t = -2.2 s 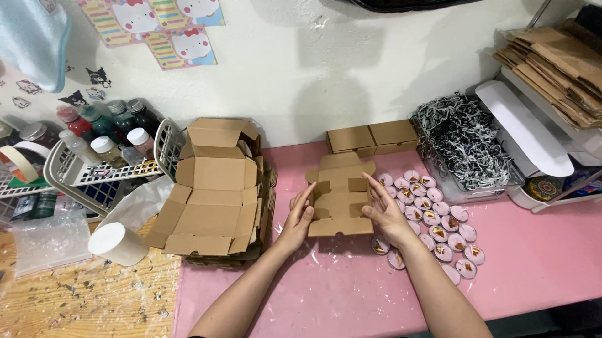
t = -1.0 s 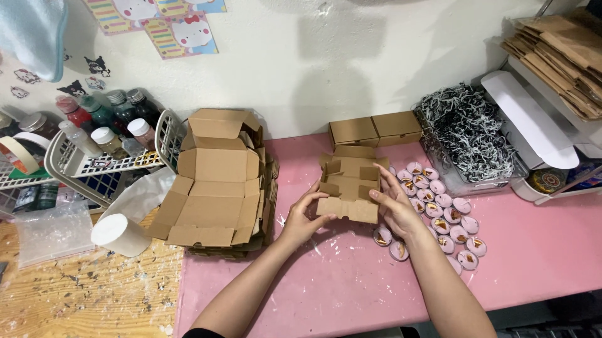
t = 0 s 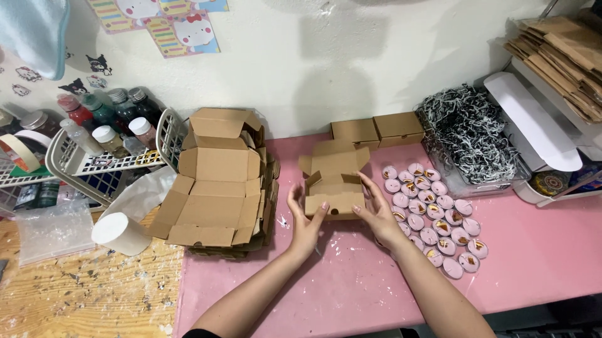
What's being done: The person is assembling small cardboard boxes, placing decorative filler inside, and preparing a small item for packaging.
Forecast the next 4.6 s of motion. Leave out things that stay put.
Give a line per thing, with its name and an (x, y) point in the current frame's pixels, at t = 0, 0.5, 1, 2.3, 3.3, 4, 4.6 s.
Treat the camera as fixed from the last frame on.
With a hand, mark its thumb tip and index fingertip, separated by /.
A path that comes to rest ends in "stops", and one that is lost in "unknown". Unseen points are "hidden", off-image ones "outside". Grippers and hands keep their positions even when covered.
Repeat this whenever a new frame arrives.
small brown cardboard box: (335, 186) (339, 183) (338, 187) (354, 191) (360, 187) stops
clump of black and white shredded paper: hidden hidden hidden hidden (492, 144) (464, 134) (380, 133)
left hand: (326, 204)/(298, 183) (323, 206)/(317, 186) (317, 209)/(301, 180) (340, 209)/(332, 186) (482, 149)/(480, 138) (455, 134)/(460, 129) (377, 129)/(380, 126)
right hand: (352, 209)/(357, 174) (355, 205)/(371, 173) (355, 204)/(368, 176) (390, 198)/(395, 182) (491, 157)/(517, 120) (454, 155)/(493, 112) (476, 157)/(492, 140)

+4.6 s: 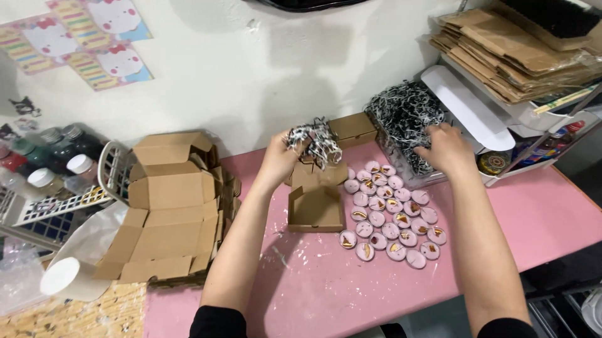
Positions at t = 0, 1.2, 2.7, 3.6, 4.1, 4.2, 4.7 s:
clump of black and white shredded paper: (315, 142) (310, 200) (309, 199) (293, 209) (305, 214) stops
left hand: (311, 138)/(314, 134) (304, 188)/(306, 182) (302, 204)/(305, 189) (285, 180)/(286, 177) (313, 192)/(307, 182) (310, 192)/(305, 187) (294, 213)/(295, 196)
right hand: (416, 151)/(428, 133) (332, 198)/(331, 192) (330, 199)/(325, 184) (322, 217)/(306, 217) (322, 204)/(311, 203) (321, 197)/(310, 195) (319, 198)/(319, 191)

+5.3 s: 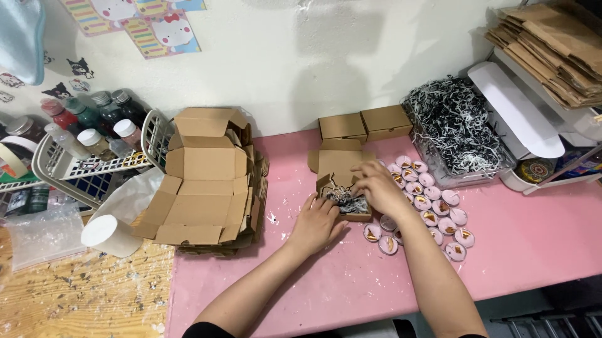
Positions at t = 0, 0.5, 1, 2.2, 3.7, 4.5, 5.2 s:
small clear plastic bag: hidden hidden (456, 167) (407, 164) (346, 225) (358, 219) (351, 229)
left hand: (345, 224)/(334, 212) (353, 226)/(346, 207) (353, 226)/(345, 209) (361, 183)/(340, 148) (350, 207)/(352, 194) (341, 187)/(338, 189) (352, 198)/(351, 199)
right hand: (367, 195)/(357, 197) (460, 162)/(457, 160) (453, 165)/(459, 156) (409, 151)/(408, 148) (360, 203)/(361, 201) (353, 204)/(347, 185) (358, 203)/(360, 208)

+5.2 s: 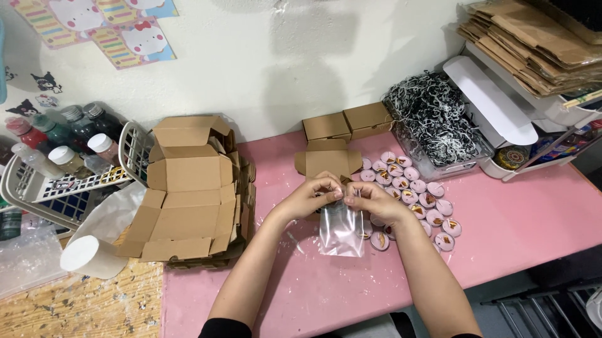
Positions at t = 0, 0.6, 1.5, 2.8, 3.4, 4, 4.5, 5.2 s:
small clear plastic bag: (341, 226) (331, 196) (336, 230) (313, 247) (311, 239) (316, 190) (322, 190) (319, 199)
round pink button badge: (364, 230) (364, 230) (364, 227) (337, 199) (328, 217) (335, 190) (336, 186) (331, 198)
left hand: (340, 196)/(339, 196) (315, 174)/(317, 178) (327, 192)/(330, 197) (334, 213)/(334, 214) (328, 209)/(331, 208) (311, 177)/(313, 174) (309, 181)/(311, 182) (309, 192)/(300, 197)
right hand: (346, 200)/(349, 204) (352, 214)/(350, 214) (365, 239)/(365, 219) (349, 208)/(343, 186) (346, 206)/(339, 194) (351, 201)/(346, 199) (359, 184)/(356, 182) (348, 193)/(358, 196)

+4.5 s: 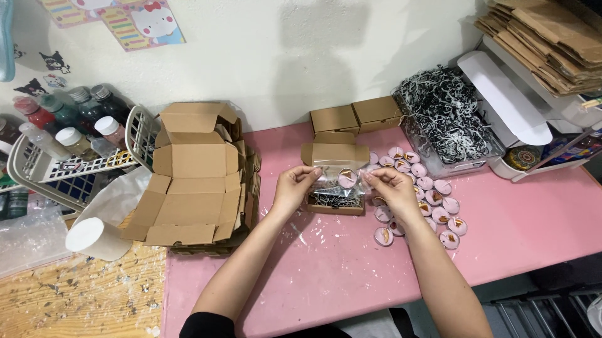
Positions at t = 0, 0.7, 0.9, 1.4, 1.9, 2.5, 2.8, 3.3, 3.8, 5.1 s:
small brown cardboard box: (336, 181) (336, 181) (336, 181) (337, 180) (342, 178) (353, 175) (355, 182) (345, 176) (341, 171) (338, 176)
round pink button badge: (346, 178) (341, 190) (339, 192) (342, 192) (351, 188) (351, 188) hidden hidden hidden hidden
left hand: (318, 172)/(320, 173) (318, 183)/(308, 189) (318, 185)/(306, 179) (323, 186)/(319, 180) (339, 217)/(314, 163) (343, 214)/(323, 164) (342, 208)/(307, 159) (337, 197)/(307, 165) (333, 195)/(312, 156) (315, 181)/(316, 170)
right hand: (370, 177)/(366, 175) (357, 187)/(368, 190) (356, 190)/(367, 191) (359, 184)/(359, 177) (369, 179)/(367, 170) (377, 171)/(373, 167) (381, 169)/(391, 154) (370, 180)/(374, 156) (364, 183)/(367, 161) (366, 177)/(361, 170)

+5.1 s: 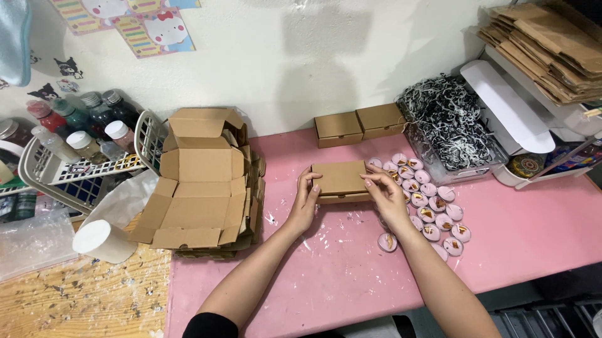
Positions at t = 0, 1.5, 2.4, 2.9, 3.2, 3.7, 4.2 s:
small brown cardboard box: (340, 182) (286, 165) (281, 132) (274, 152) stops
flat unfolded cardboard box blank: (200, 182) (200, 182) (200, 182) (200, 182) (198, 184) (257, 175) (344, 162)
left hand: (317, 186)/(319, 176) (297, 178)/(291, 155) (295, 149)/(289, 121) (248, 200)/(227, 202) (237, 203)/(229, 210) (289, 196)/(284, 192) (306, 190)/(294, 172)
right hand: (367, 183)/(363, 177) (312, 183)/(310, 158) (316, 162)/(331, 131) (264, 216)/(250, 193) (251, 235)/(244, 206) (300, 190)/(273, 188) (365, 177)/(362, 171)

